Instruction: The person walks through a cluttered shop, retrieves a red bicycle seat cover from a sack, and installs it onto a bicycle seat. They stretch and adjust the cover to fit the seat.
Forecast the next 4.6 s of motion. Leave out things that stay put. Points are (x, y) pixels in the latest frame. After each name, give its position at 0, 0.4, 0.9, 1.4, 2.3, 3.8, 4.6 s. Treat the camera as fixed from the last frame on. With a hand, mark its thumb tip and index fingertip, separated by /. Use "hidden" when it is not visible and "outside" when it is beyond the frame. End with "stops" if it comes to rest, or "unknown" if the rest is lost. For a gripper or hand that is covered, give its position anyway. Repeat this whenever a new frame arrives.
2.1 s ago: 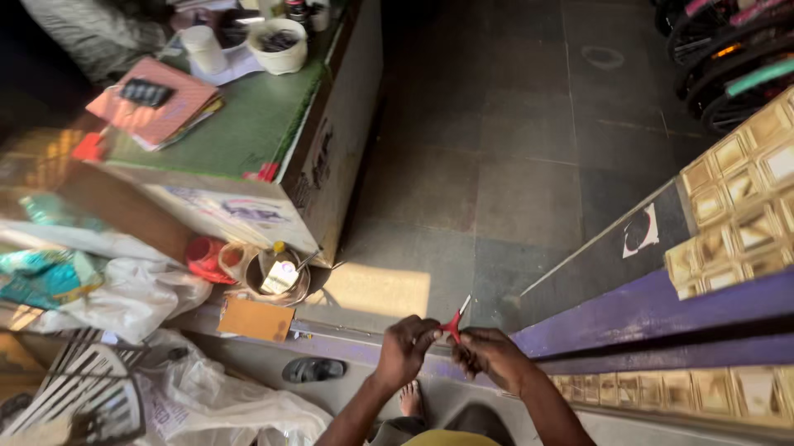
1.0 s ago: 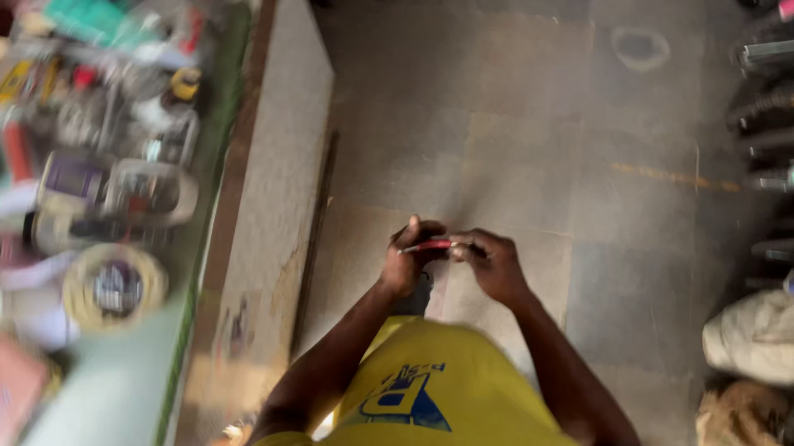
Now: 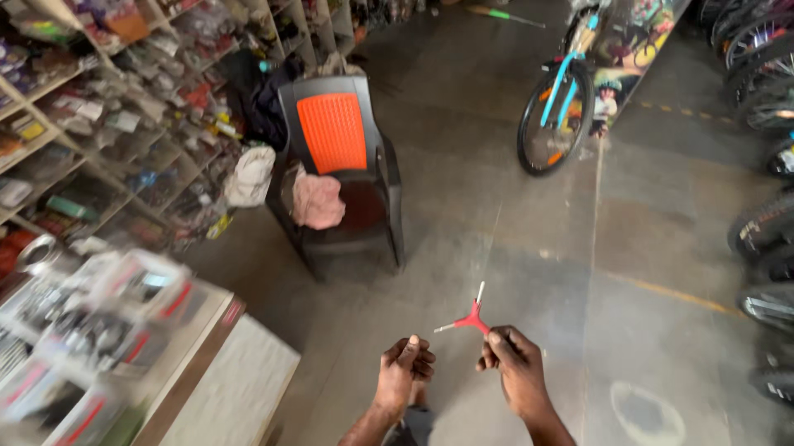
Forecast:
red Y-shaped hex wrench: (473, 318) (477, 196) (468, 98) (453, 40) outside (432, 1) outside
left hand: (413, 336)/(427, 347) (440, 202)/(452, 211) (442, 129)/(447, 137) (432, 65)/(439, 72) outside outside outside
right hand: (494, 335)/(486, 343) (499, 201)/(492, 217) (481, 106)/(476, 113) (465, 44)/(462, 53) outside/(439, 1) (440, 0)/(441, 4) outside

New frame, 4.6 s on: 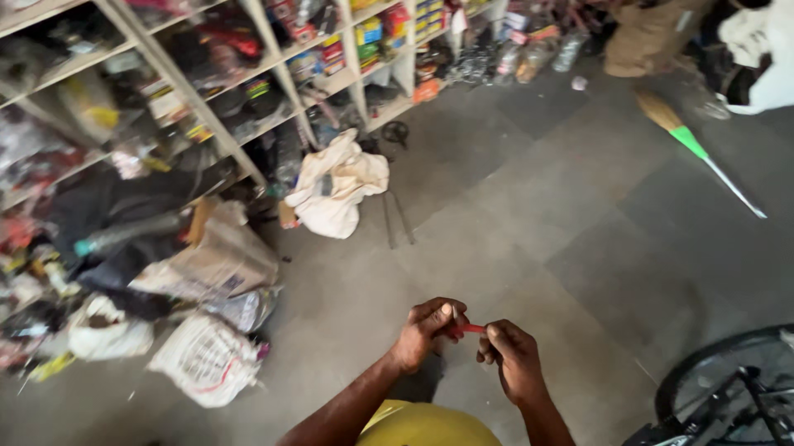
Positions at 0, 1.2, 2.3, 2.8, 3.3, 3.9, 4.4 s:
red Y-shaped hex wrench: (463, 328) (605, 116) outside outside outside outside outside
left hand: (447, 304)/(463, 310) (594, 91)/(601, 101) outside outside outside outside outside
right hand: (494, 328)/(486, 338) (631, 108)/(621, 123) outside outside outside outside outside

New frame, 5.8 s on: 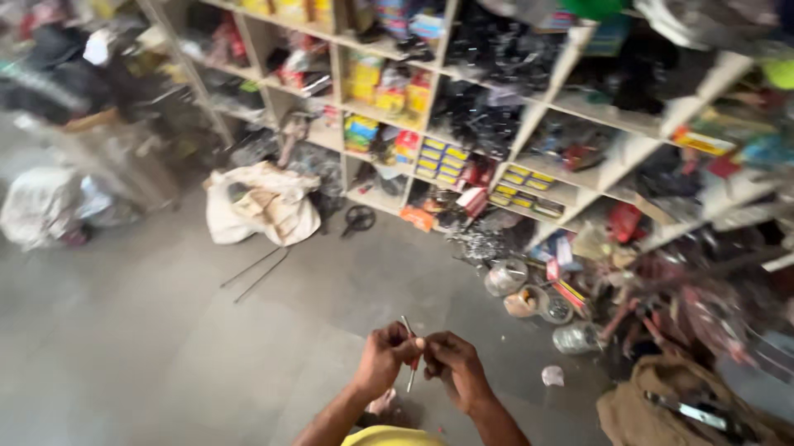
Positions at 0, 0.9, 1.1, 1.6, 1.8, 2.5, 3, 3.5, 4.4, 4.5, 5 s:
red Y-shaped hex wrench: (413, 354) (200, 320) (188, 306) (147, 280) (87, 252) (17, 191) outside outside outside outside outside
red and silver seat cover: hidden hidden hidden hidden hidden hidden hidden (89, 131) (89, 131) (86, 130) (53, 89)
left hand: (419, 338)/(410, 346) (187, 294)/(203, 308) (165, 298)/(187, 309) (138, 282)/(142, 268) (79, 252)/(75, 238) outside/(8, 189) outside outside outside outside outside
right hand: (435, 344)/(428, 345) (208, 335)/(213, 332) (195, 322)/(198, 329) (162, 287)/(161, 299) (111, 254)/(110, 263) (33, 184)/(38, 185) outside (32, 175)/(37, 176) (83, 121)/(96, 120) (83, 118)/(95, 119) (66, 65)/(69, 71)

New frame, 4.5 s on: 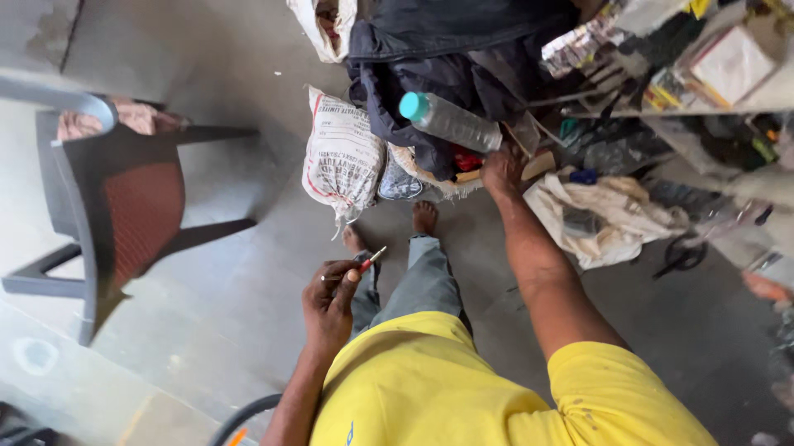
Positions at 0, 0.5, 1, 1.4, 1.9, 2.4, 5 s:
red Y-shaped hex wrench: (362, 266) (355, 243) (296, 263) (269, 258) hidden hidden hidden
red and silver seat cover: (469, 161) (499, 169) (546, 255) (488, 273) (408, 248) (340, 237) (377, 204)
left hand: (354, 271)/(357, 268) (343, 242)/(351, 242) (300, 237)/(308, 243) (287, 239)/(295, 233) (322, 263)/(329, 270) (313, 252)/(311, 260) (359, 227)/(355, 232)
right hand: (477, 151)/(485, 144) (554, 144)/(542, 139) (590, 267)/(572, 248) (528, 283)/(523, 257) (394, 268)/(390, 272) (374, 240)/(377, 234) unknown

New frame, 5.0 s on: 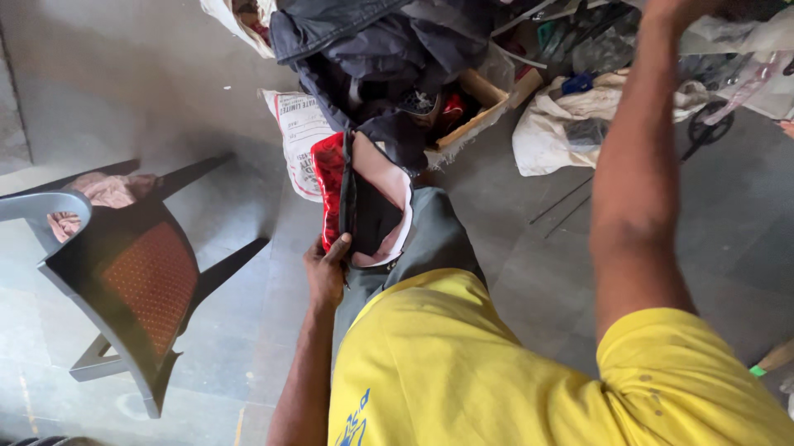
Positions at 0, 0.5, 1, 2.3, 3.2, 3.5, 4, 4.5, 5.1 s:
red and silver seat cover: (360, 198) (326, 226) (326, 229) (329, 226) (345, 136) (325, 156) (301, 144) (330, 172) (314, 176)
dark navy jacket: (372, 64) (359, 71) (315, 64) (318, 70) stops
blue KITS seat cover: (419, 104) (419, 104) (419, 104) hidden (340, 219) (331, 239) (289, 219) (322, 229) (306, 233)
white checkered seat cover: hidden hidden hidden (373, 126) (373, 126) (373, 126) (373, 126) (373, 126) (441, 104)
left hand: (348, 230)/(347, 236) (318, 256)/(318, 261) (316, 259)/(316, 262) (321, 257)/(321, 262) (368, 244)/(359, 212) (348, 246)/(341, 217) (251, 258)/(284, 220) (315, 242)/(310, 221) (299, 256)/(295, 234)

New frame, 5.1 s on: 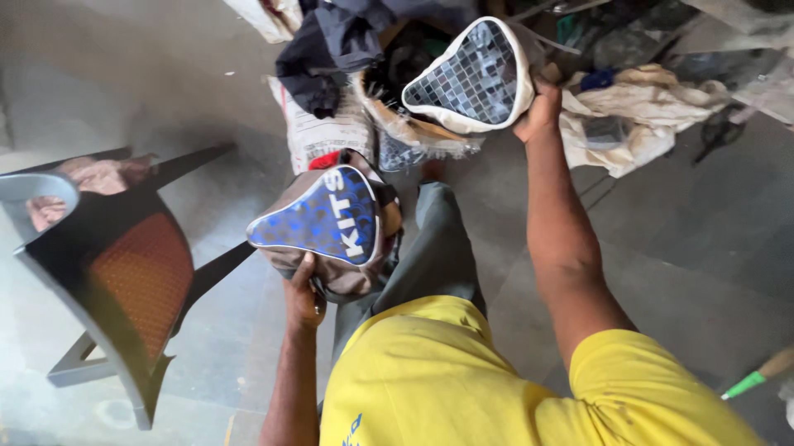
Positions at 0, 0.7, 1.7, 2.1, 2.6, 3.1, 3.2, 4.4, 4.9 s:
red and silver seat cover: (328, 161) (349, 152) (350, 176) (351, 145) (348, 140) (337, 169) (348, 177) (394, 158) (379, 87)
blue KITS seat cover: (323, 221) (391, 206) (370, 215) (374, 191) (391, 199) (346, 192) (357, 200) (327, 212) (356, 133)
white checkered seat cover: (474, 82) (328, 223) (317, 259) (316, 239) (309, 234) (300, 192) (313, 199) (377, 178) (402, 142)
red seat covers with plastic wrap: (463, 106) (463, 106) (466, 87) (586, 85) (528, 119) (332, 258) (342, 256) (408, 230) (486, 90)
left hand: (311, 249)/(304, 225) (328, 238)/(322, 215) (303, 261)/(299, 240) (300, 230)/(299, 209) (307, 227)/(306, 205) (312, 251)/(312, 233) (320, 252)/(319, 235) (363, 240)/(364, 224) (386, 166)/(385, 161)
right hand: (526, 48)/(506, 33) (337, 310)/(325, 282) (469, 98)/(471, 68) (600, 126)/(619, 82) (549, 171)/(578, 154) (371, 280)/(364, 269) (386, 279)/(377, 266) (455, 264)/(455, 243) (486, 119)/(500, 92)

